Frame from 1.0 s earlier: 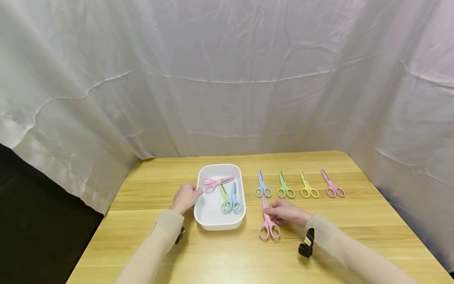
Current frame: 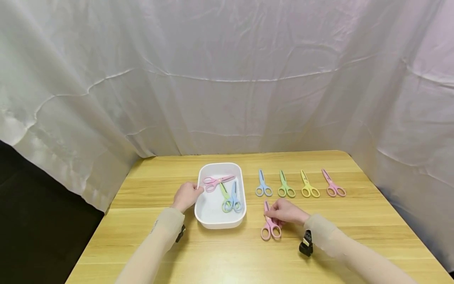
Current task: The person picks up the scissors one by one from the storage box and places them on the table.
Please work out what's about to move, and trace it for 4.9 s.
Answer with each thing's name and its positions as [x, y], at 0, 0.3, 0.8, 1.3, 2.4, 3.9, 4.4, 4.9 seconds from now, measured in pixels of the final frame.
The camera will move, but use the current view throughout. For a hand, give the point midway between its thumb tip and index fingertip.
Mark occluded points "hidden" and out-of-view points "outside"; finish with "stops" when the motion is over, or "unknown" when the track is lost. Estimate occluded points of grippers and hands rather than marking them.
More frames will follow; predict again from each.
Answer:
right hand: [270, 217] [271, 219] [272, 219] [272, 220] [271, 223] [256, 195] [243, 184] [228, 178]

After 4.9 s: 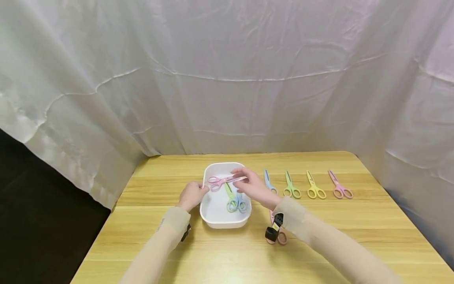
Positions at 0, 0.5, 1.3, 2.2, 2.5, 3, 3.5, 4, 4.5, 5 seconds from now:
right hand: [234, 178] [224, 170] [219, 166] [216, 174] [216, 176] [213, 180] [214, 185] [213, 187] [213, 185] [216, 184]

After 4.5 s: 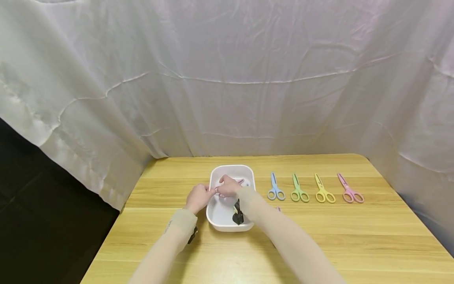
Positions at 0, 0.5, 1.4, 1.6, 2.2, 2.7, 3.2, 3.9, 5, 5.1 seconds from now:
pink scissors: [229, 188] [229, 188] [232, 187] [232, 186] [233, 178] [236, 176] [236, 179] [235, 182] [238, 181] [239, 181]
right hand: [219, 188] [222, 186] [221, 180] [222, 181] [230, 180] [232, 178] [233, 177] [234, 176] [239, 176] [240, 177]

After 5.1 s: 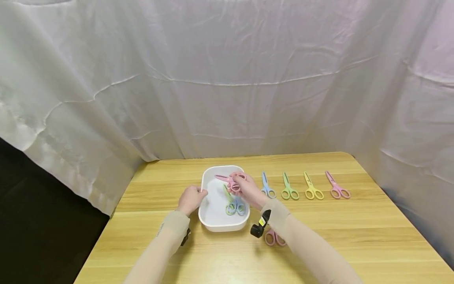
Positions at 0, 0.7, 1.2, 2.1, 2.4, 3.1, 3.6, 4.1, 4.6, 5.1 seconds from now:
pink scissors: [231, 181] [243, 178] [250, 178] [265, 181] [269, 183] [278, 189] [284, 193] [288, 198] [291, 204] [292, 207]
right hand: [232, 176] [245, 173] [258, 172] [269, 175] [273, 178] [282, 184] [286, 189] [289, 195] [290, 200] [291, 203]

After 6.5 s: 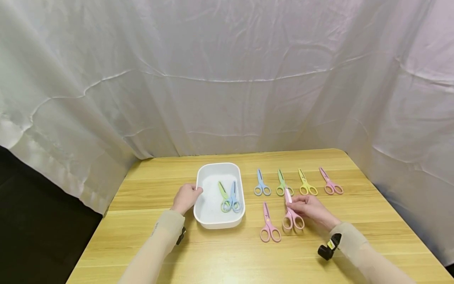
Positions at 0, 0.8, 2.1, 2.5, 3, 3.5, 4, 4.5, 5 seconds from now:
pink scissors: [291, 211] [293, 220] [292, 221] [293, 220] [293, 217] [290, 213] stops
right hand: [289, 206] [290, 216] stops

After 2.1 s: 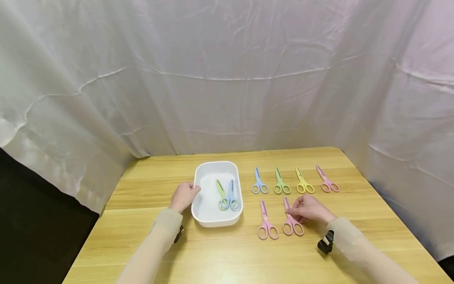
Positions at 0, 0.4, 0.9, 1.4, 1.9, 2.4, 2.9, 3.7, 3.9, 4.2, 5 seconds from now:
pink scissors: [291, 219] [292, 217] [292, 215] [289, 211] [287, 209] [285, 210] [286, 212] [278, 205] stops
right hand: [291, 213] [291, 214] [292, 215] [291, 215] [291, 215] [290, 214] [290, 212] [276, 199] [270, 197] [259, 193] [237, 189]

